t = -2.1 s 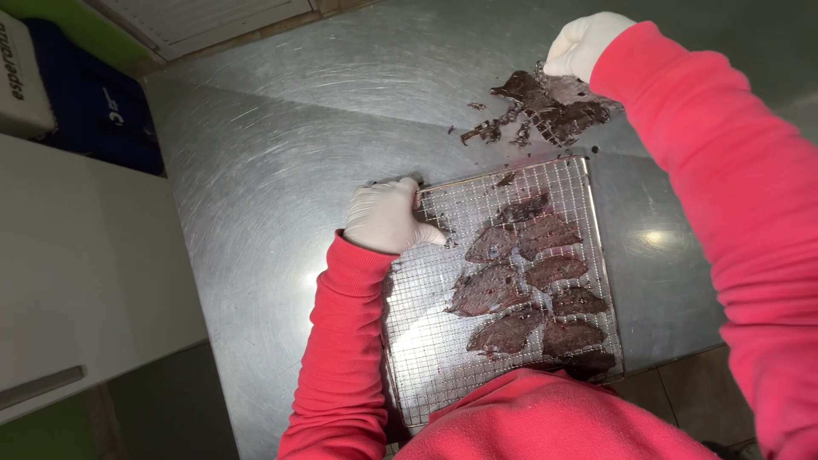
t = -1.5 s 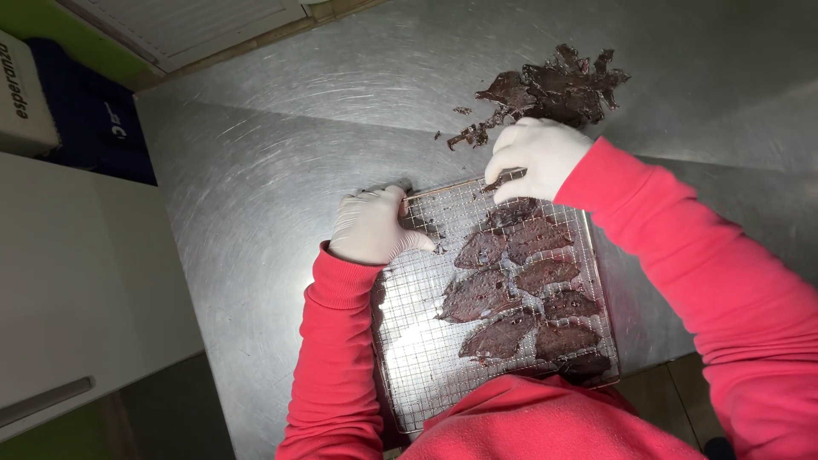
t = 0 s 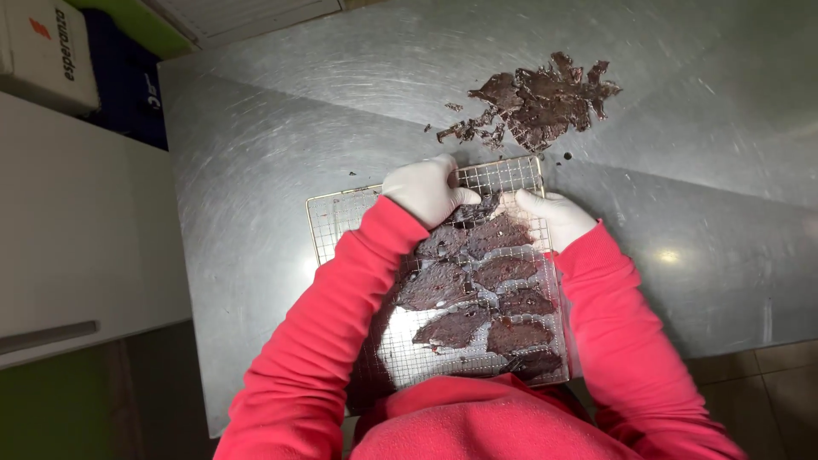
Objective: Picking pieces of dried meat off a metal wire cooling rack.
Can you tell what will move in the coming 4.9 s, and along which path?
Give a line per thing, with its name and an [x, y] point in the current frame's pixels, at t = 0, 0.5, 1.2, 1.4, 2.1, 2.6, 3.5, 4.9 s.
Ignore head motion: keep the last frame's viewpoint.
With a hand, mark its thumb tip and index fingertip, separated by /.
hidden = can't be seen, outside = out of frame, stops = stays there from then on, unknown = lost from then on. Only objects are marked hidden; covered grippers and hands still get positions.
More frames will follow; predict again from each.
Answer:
narrow dark dried meat piece: [474, 210] [475, 214] [476, 216] [477, 216] [478, 217] [477, 217] [477, 218] [473, 276]
left hand: [480, 196]/[448, 178] [476, 201]/[454, 184] [477, 204]/[454, 190] [478, 205]/[455, 190] [477, 201]/[460, 185] [477, 202]/[458, 186] [478, 203]/[460, 187] [467, 289]/[477, 245]
right hand: [522, 192]/[504, 200] [521, 196]/[503, 207] [520, 197]/[511, 207] [522, 196]/[509, 209] [542, 192]/[512, 206] [529, 198]/[511, 209] [544, 193]/[514, 210] [552, 176]/[497, 190]

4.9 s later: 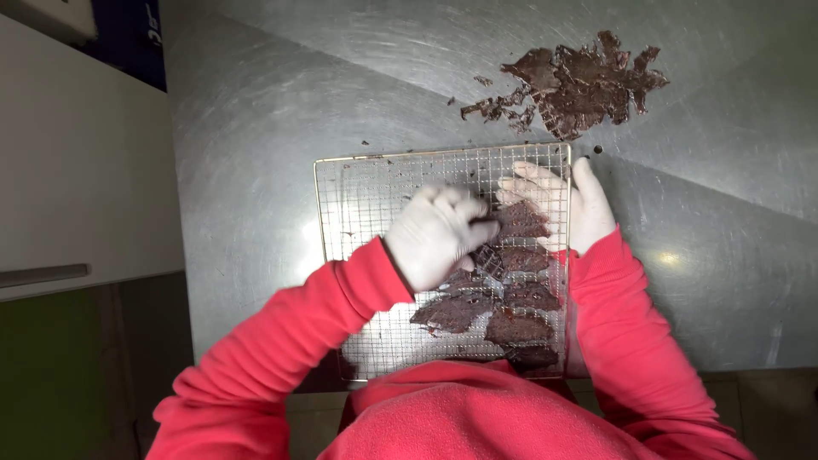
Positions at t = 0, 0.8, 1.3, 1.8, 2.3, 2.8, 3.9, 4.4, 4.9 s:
narrow dark dried meat piece: [486, 256] [473, 89] stops
broad dried meat slice: [519, 222] [505, 215] [503, 212] [501, 213] [499, 215] [499, 212] [501, 212] [507, 213] [503, 224]
dark oval dried meat slice: [532, 358] [521, 353] [522, 346] [520, 347] [523, 347] [524, 344] [524, 343] [522, 345] [523, 350]
left hand: [476, 269]/[493, 224] [479, 101]/[458, 62] [486, 199]/[470, 150] [485, 202]/[469, 149] [486, 206]/[473, 145] [487, 204]/[470, 146] [487, 202]/[472, 144] [491, 203]/[472, 152] [480, 211]/[470, 157]
right hand: [580, 156]/[516, 166] [554, 166]/[516, 178] [528, 194]/[515, 190] [529, 193]/[521, 196] [540, 194]/[531, 190] [544, 206]/[532, 203] [537, 200]/[525, 199] [549, 193]/[523, 198] [549, 187]/[522, 208]

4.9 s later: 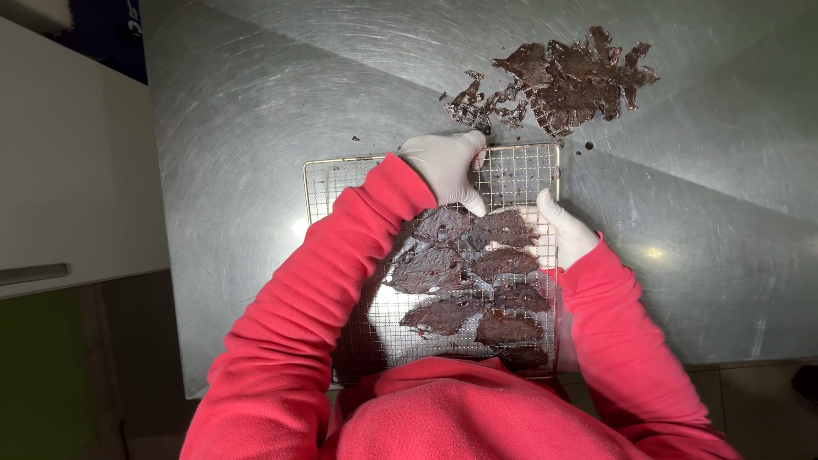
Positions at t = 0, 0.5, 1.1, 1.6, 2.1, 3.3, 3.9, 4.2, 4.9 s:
metal wire cooling rack: [438, 266] [441, 266] [436, 262] [440, 256] [433, 264] [452, 271] [452, 275] [449, 276] [433, 272]
broad dried meat slice: [501, 230] [502, 226] [513, 231] [511, 216] [474, 73] [471, 108] stops
dried meat slice with hole: [442, 225] hidden hidden hidden [439, 212] [459, 227] [463, 234] [460, 234] [438, 224]
dark oval dried meat slice: [521, 356] [527, 354] [526, 350] [536, 340] [517, 349] [519, 367] hidden hidden [516, 354]
left hand: [480, 219]/[470, 164] [474, 244]/[492, 190] [500, 252]/[496, 198] [502, 225]/[499, 188] [466, 94]/[455, 62] [457, 224]/[431, 156] [455, 265]/[446, 138] [456, 275]/[447, 139] [437, 171]/[404, 163]
right hand: [547, 193]/[518, 213] [563, 176]/[505, 206] [563, 166]/[504, 194] [556, 152]/[496, 179] [547, 163]/[484, 194] [594, 153]/[498, 183] [619, 174]/[497, 192] [617, 175]/[491, 201] [585, 171]/[529, 180]

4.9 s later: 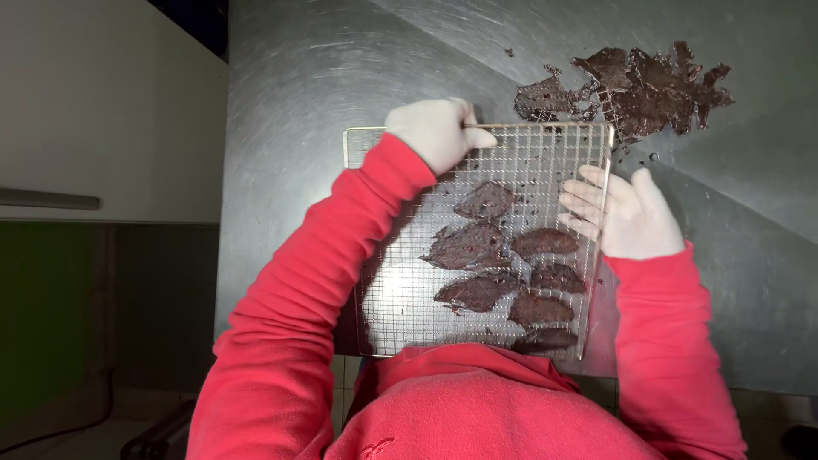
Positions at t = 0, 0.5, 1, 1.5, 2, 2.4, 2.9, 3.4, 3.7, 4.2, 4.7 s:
metal wire cooling rack: [473, 248] [518, 177] [501, 240] [493, 244] [486, 247] [485, 248] [493, 248] [499, 247] stops
dried meat slice with hole: [486, 202] [442, 156] [451, 237] [444, 240] [429, 238] [419, 248] [429, 245] [440, 239] stops
dark oval dried meat slice: [546, 340] [656, 142] [620, 162] [601, 160] [595, 164] [615, 166] [614, 173] [610, 176] [610, 165] [602, 167] [612, 168]
left hand: [497, 145]/[464, 135] [378, 129]/[384, 162] [389, 230]/[441, 222] [398, 246]/[437, 231] [389, 253]/[437, 229] [373, 265]/[429, 245] [396, 245]/[441, 236] [407, 233]/[437, 234] [402, 224]/[432, 233] [399, 221]/[438, 237] [399, 231]/[438, 251]
right hand: [646, 167]/[583, 173] [680, 210]/[607, 187] [640, 204]/[606, 207] [629, 217]/[627, 201] [439, 245]/[447, 220] [427, 249]/[433, 233] [438, 245]/[446, 227] [448, 262]/[456, 232] [437, 276]/[454, 233] [446, 279]/[457, 245] [450, 279]/[460, 249]

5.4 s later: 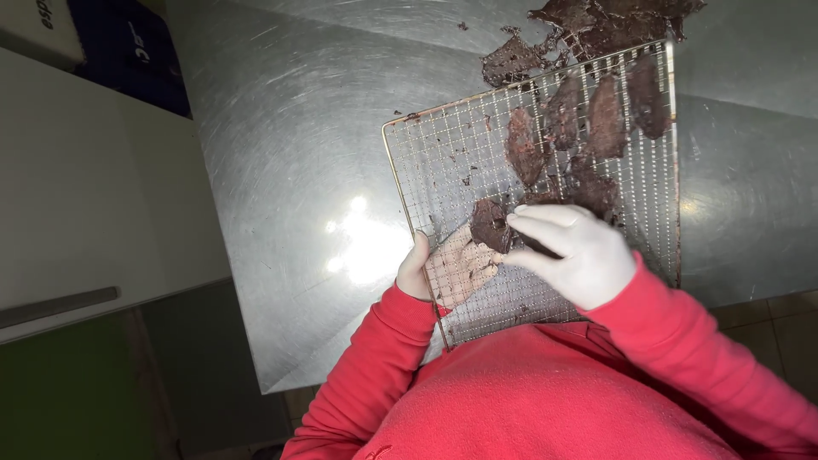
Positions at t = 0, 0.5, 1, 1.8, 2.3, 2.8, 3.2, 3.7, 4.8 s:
metal wire cooling rack: [543, 207] [543, 213] [546, 212] [551, 209] [552, 213] [549, 202] [531, 213] [519, 206] [523, 227]
dried meat slice with hole: [491, 225] [492, 236] [495, 234] [496, 225] [504, 218] [504, 209] outside outside outside
dark oval dried meat slice: [648, 97] [661, 101] [651, 102] [666, 97] [667, 101] [670, 83] [648, 93] [646, 79] [626, 123]
left hand: [417, 229]/[482, 222] [423, 246]/[496, 236] [432, 256]/[498, 235] [429, 240]/[484, 230] [431, 242]/[493, 222] [428, 230]/[486, 209] [431, 236]/[476, 218] [407, 224]/[452, 212] [632, 70]/[592, 91]
right hand: [508, 263]/[513, 223] [508, 244]/[508, 209] [505, 237]/[506, 205] [515, 224]/[515, 212] [528, 213]/[522, 186] [515, 227]/[523, 148] outside [681, 19]/[651, 27] [645, 88]/[626, 81]

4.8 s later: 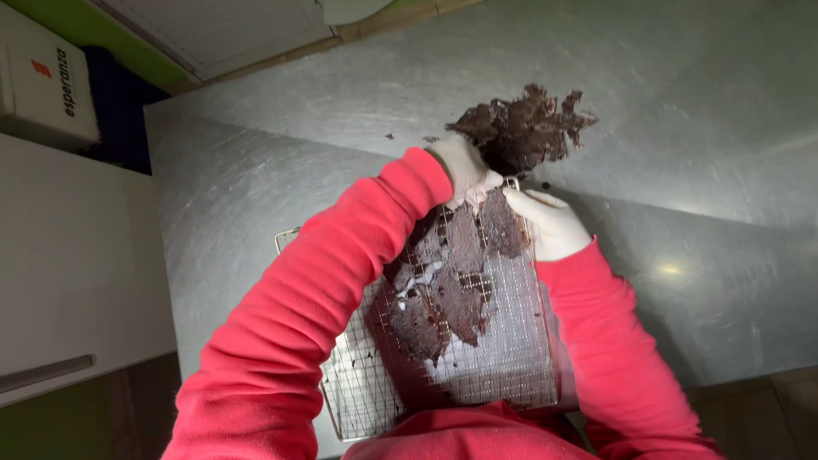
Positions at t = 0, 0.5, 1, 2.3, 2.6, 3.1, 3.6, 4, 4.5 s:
metal wire cooling rack: [428, 309] [419, 302] [407, 300] [415, 308] [426, 307] stops
dark oval dried meat slice: [502, 222] [493, 213] [475, 208] [488, 212] [514, 122] [491, 119] stops
left hand: [506, 180]/[480, 194] [490, 168]/[472, 174] [467, 164]/[453, 179] [464, 167]/[466, 178] [461, 181]/[468, 182] [461, 189]/[466, 181] [465, 190]/[467, 186] stops
right hand: [516, 195]/[504, 188] [521, 194]/[507, 201] [509, 214]/[500, 222] [498, 223]/[509, 214] [526, 133]/[532, 129] [494, 198]/[481, 197] [487, 215]/[479, 215] [494, 208]/[481, 207] [497, 205]/[481, 209]

